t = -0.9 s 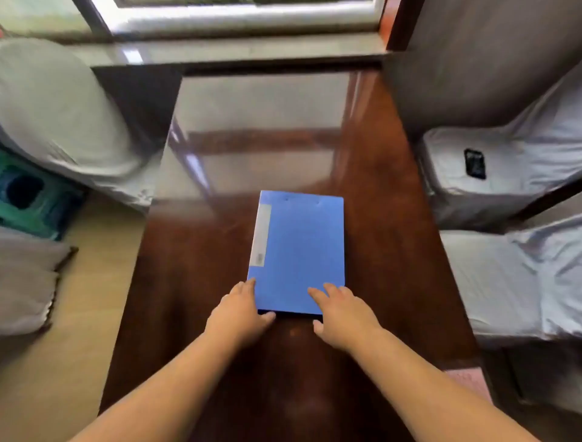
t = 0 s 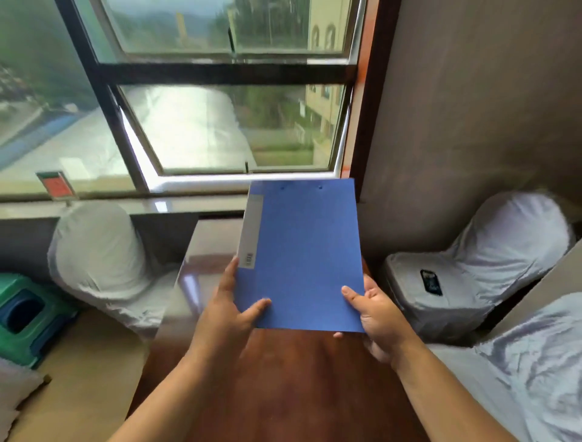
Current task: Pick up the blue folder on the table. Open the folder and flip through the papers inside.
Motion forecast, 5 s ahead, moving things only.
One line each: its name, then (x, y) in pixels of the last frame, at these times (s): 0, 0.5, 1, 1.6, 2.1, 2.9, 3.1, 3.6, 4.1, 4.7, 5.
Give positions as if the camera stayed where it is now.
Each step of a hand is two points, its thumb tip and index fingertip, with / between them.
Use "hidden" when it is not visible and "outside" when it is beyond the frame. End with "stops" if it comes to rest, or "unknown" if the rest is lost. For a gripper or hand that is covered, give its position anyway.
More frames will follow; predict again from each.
blue folder: (300, 255) (307, 227) (231, 208) (241, 210) (248, 201) (246, 191) (232, 187) (225, 175) (261, 171) (231, 157) (244, 156)
orange-banded menu sheet: hidden hidden (316, 207) (304, 204) (311, 159) (202, 180) (186, 178) (170, 167) hidden hidden hidden
orange-banded menu sheet: hidden hidden hidden hidden (339, 217) (317, 185) (309, 180) (307, 166) (213, 168) (173, 149) (155, 120)
white sheet with drink pictures on one side: hidden hidden hidden hidden hidden hidden hidden hidden (340, 163) (317, 145) (276, 121)
left hand: (268, 301)/(238, 260) (279, 316)/(231, 233) (207, 262)/(214, 273) (314, 274)/(280, 234) (240, 223)/(245, 239) (323, 260)/(296, 231) (315, 256)/(298, 233) (306, 237)/(288, 246) (176, 219)/(188, 231) (316, 246)/(295, 223) (220, 189)/(227, 213)
right hand: (343, 288)/(337, 274) (380, 245)/(339, 251) (375, 251)/(358, 238) (359, 242)/(344, 233) (380, 238)/(359, 232) (380, 227)/(360, 220) (374, 222)/(351, 217) (376, 221)/(349, 212) (408, 211)/(380, 202) (388, 208)/(360, 198) (400, 207)/(372, 198)

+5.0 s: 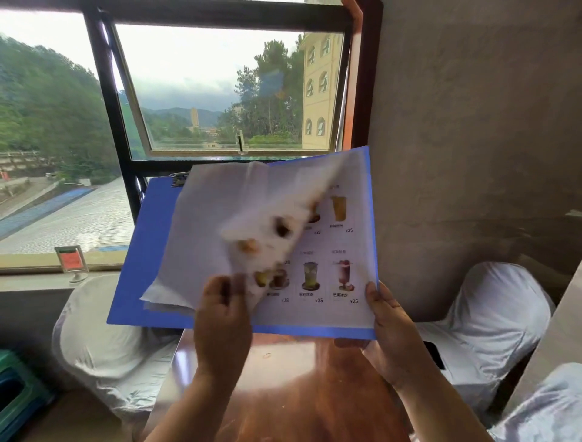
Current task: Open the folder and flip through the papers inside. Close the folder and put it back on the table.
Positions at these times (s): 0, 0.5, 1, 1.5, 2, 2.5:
blue folder: (253, 248) (262, 241) (299, 248) (295, 242) (311, 394) outside
white sheet with drink pictures on one side: (277, 228) (226, 236) hidden hidden hidden hidden
left hand: (237, 275)/(241, 292) (222, 297)/(230, 325) (271, 314)/(246, 274) (247, 290)/(229, 269) outside/(262, 440) outside
right hand: (367, 287)/(347, 280) (376, 276)/(356, 269) (358, 284)/(340, 275) (349, 278)/(337, 262) (358, 424)/(355, 421) outside

